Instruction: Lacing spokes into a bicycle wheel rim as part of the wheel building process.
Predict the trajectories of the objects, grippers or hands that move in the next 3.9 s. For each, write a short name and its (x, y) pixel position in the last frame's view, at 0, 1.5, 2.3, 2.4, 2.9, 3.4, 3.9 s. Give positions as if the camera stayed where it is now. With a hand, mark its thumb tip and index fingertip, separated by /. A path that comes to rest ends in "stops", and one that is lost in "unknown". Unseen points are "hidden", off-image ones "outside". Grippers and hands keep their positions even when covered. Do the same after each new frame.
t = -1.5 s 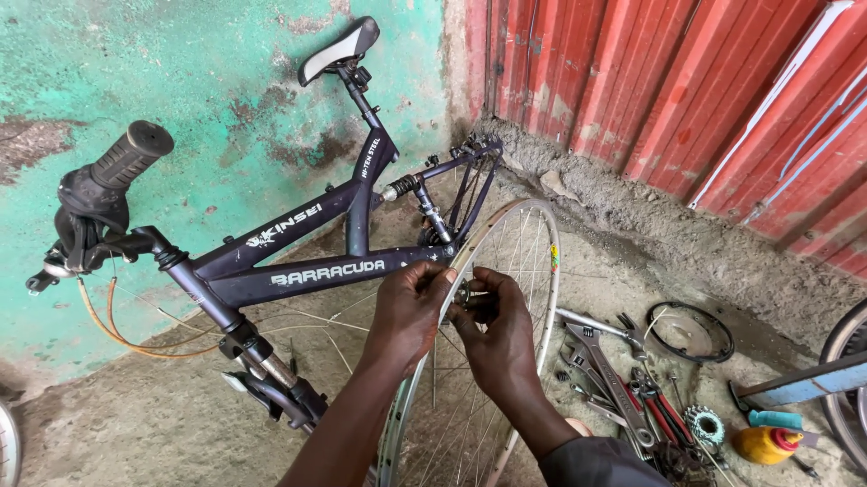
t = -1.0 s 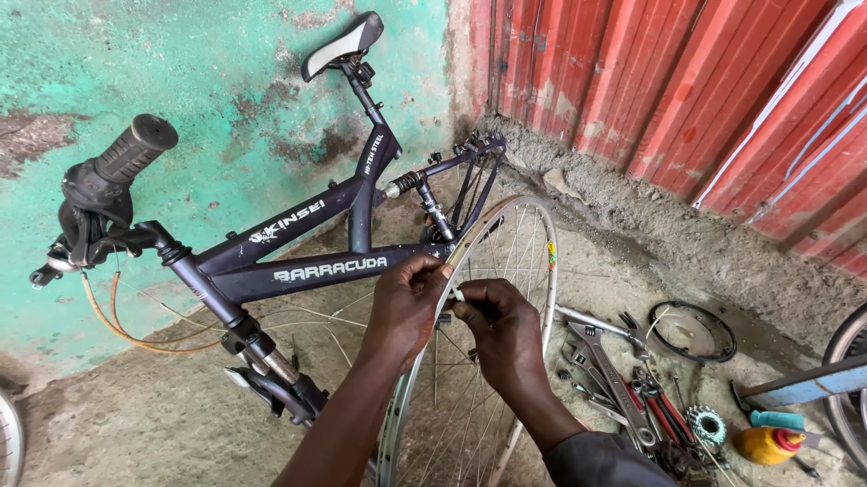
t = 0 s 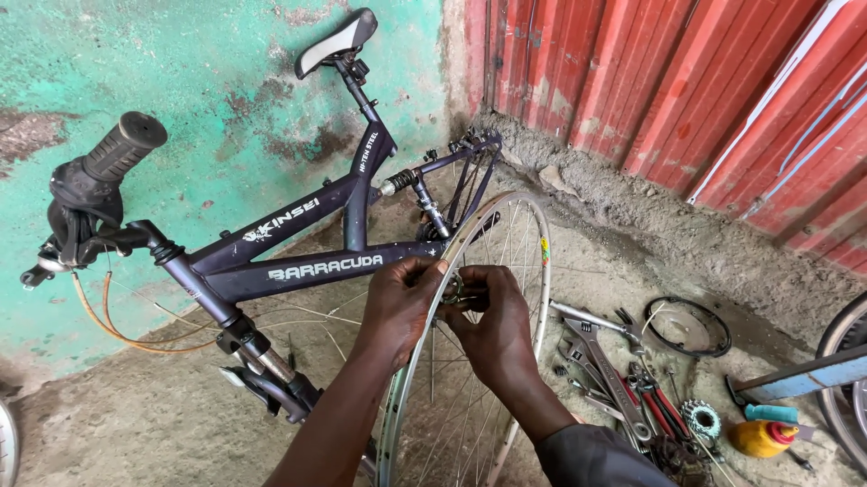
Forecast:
silver spoked bicycle wheel: (465, 354) (468, 363) (463, 374) (462, 375) (456, 364) (456, 358) (457, 354)
left hand: (450, 262)/(454, 267) (449, 267)/(451, 275) (460, 265)/(460, 268) (460, 264)/(461, 266) (434, 258)/(440, 258) (431, 259)/(437, 259) (440, 259)/(442, 261)
right hand: (443, 312)/(467, 278) (453, 302)/(475, 288) (460, 308)/(472, 275) (462, 304)/(472, 274) (439, 298)/(450, 290) (438, 301)/(450, 271) (441, 299)/(452, 290)

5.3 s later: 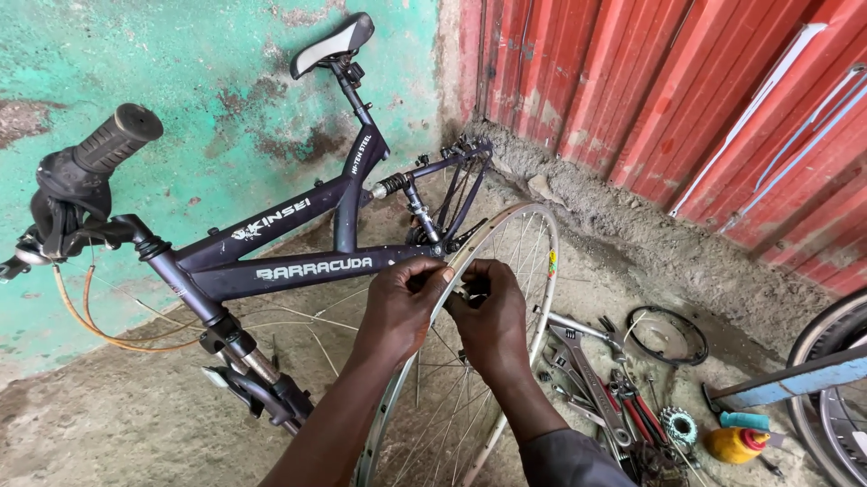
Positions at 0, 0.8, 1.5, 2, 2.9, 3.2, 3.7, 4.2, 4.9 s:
silver spoked bicycle wheel: (458, 363) (454, 361) (459, 363) (454, 362) (445, 368) stops
small round metal spoke wrench: (461, 289) (449, 295) (448, 286) (445, 284) (426, 292) (427, 288) (430, 282) (428, 285) (437, 286)
left hand: (449, 268)/(453, 269) (443, 264)/(446, 265) (431, 268)/(439, 267) (435, 261)/(445, 264) (415, 261)/(413, 273) (417, 263)/(413, 278) (411, 258)/(413, 278) (409, 259)/(404, 273) (415, 263)/(409, 277)
right hand: (442, 292)/(466, 274) (438, 301)/(451, 291) (445, 301)/(452, 272) (443, 297)/(445, 280) (418, 302)/(426, 279) (420, 303)/(425, 278) (425, 295)/(434, 271) (406, 303)/(421, 277) (408, 303)/(430, 282)

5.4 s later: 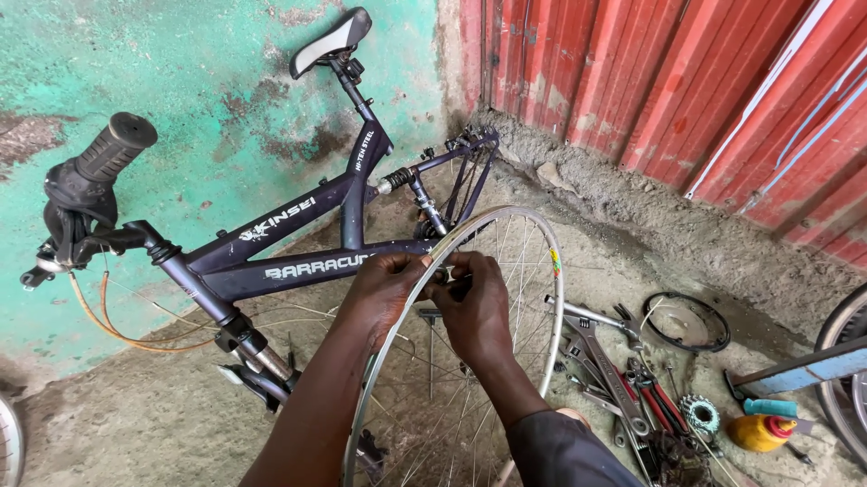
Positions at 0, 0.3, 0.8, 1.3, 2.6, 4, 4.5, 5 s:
left hand: (424, 251)/(427, 260) (426, 256)/(428, 261) (425, 254)/(425, 255) (421, 253)/(421, 250) (429, 256)/(425, 261) (438, 261)/(431, 267) (435, 258)/(433, 263) (442, 258)/(440, 257)
right hand: (431, 289)/(451, 266) (450, 281)/(450, 271) (448, 280)/(445, 276) (431, 291)/(442, 286) (430, 285)/(452, 283) (443, 282)/(455, 263) (436, 291)/(450, 266) (432, 295)/(448, 291)

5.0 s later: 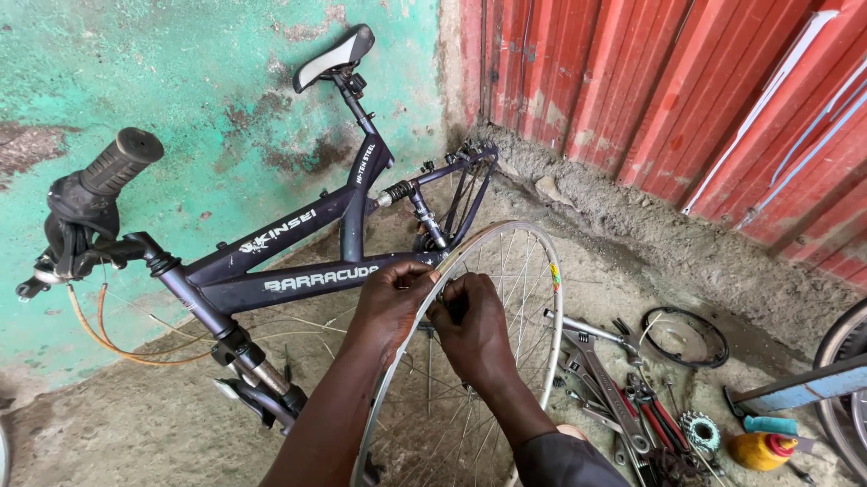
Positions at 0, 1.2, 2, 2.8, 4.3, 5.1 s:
small round metal spoke wrench: (442, 296) (445, 295) (458, 296) (441, 298) (457, 310) (457, 308)
right hand: (431, 309)/(448, 305) (430, 312)/(443, 289) (447, 300)/(464, 286) (428, 310)/(445, 306) (442, 312)/(464, 298) (443, 313)/(464, 299)

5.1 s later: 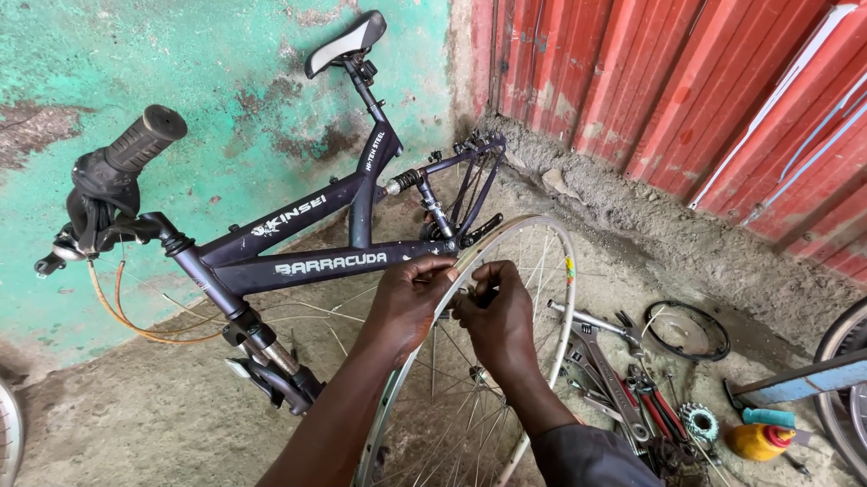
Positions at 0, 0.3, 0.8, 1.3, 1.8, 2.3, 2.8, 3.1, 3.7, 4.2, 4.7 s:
small round metal spoke wrench: (469, 291) (464, 289) (452, 290) (475, 292) (462, 291) (452, 291) (478, 288) (463, 287) (471, 289) (465, 291) (451, 284)
right hand: (455, 295)/(475, 282) (446, 308)/(461, 286) (443, 300)/(453, 295) (452, 286)/(472, 281) (443, 303)/(454, 283) (449, 296)/(456, 293) (455, 290)/(474, 282) (445, 297)/(462, 285) (452, 293)/(479, 286) (446, 296)/(454, 288) (458, 290)/(453, 290)

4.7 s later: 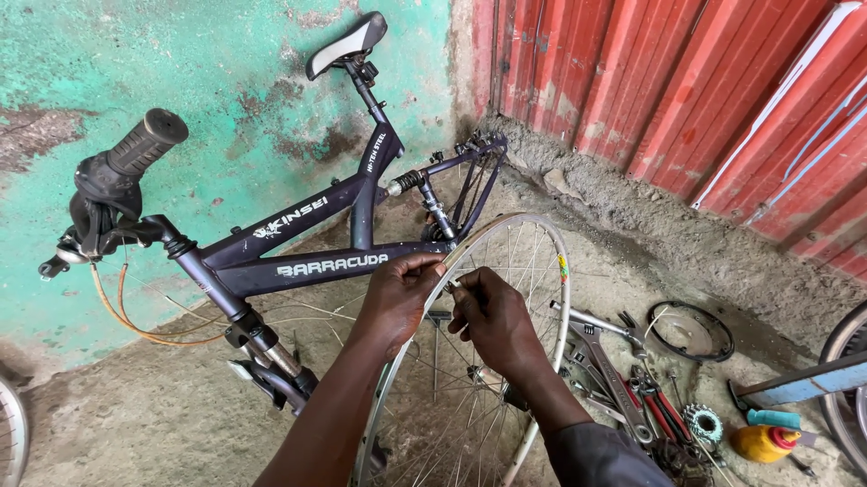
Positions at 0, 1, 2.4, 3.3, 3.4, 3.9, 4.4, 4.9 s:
small round metal spoke wrench: (452, 287) (468, 300) (468, 287) (465, 299) (463, 298) (452, 299) (452, 305) (452, 306)
left hand: (441, 266)/(446, 257) (449, 267)/(464, 278) (450, 259)/(461, 267) (443, 269)/(452, 273) stops
right hand: (460, 292)/(454, 293) (471, 318)/(477, 315) (454, 300)/(479, 270) (480, 295)/(470, 280) (446, 311)/(465, 284) (447, 317)/(461, 283) (450, 317)/(455, 294) (448, 315)/(457, 298)

